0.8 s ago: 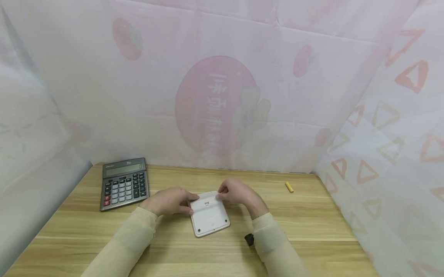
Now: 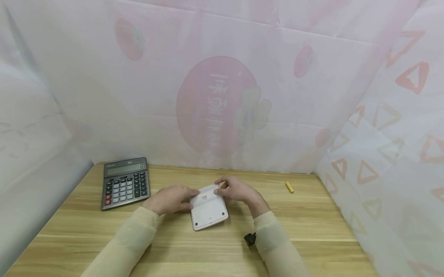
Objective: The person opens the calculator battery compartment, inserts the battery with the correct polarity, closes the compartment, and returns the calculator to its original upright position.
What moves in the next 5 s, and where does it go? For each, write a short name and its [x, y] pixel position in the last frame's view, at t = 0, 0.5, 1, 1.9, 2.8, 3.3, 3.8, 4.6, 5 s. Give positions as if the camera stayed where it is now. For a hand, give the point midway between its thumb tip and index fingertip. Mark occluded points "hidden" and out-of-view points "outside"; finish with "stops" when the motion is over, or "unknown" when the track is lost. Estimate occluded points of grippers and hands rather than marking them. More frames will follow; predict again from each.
pink and white calculator: [208, 207] [210, 192] [209, 186] [211, 170] [220, 174] [230, 187] [234, 190] [245, 182] [251, 182]
white battery cover: [205, 195] [208, 180] [209, 174] hidden hidden hidden hidden hidden hidden
left hand: [191, 199] [205, 195] [211, 199] [200, 177] [197, 170] [203, 187] [215, 196] [235, 185] [244, 185]
right hand: [209, 188] [214, 176] [216, 171] [217, 167] [228, 158] [227, 163] [227, 169] [256, 164] [263, 164]

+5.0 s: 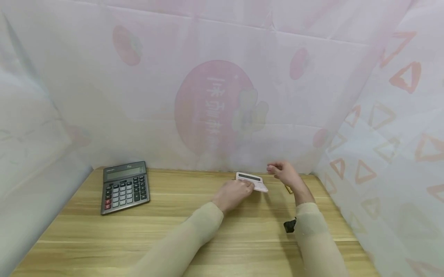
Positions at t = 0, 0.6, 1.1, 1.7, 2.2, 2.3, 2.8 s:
left hand: [243, 186] [247, 191] [247, 193] [242, 189] [217, 175] [212, 174] [190, 171]
right hand: [262, 166] [264, 167] [263, 167] [255, 171] [246, 173] [244, 174] [236, 178]

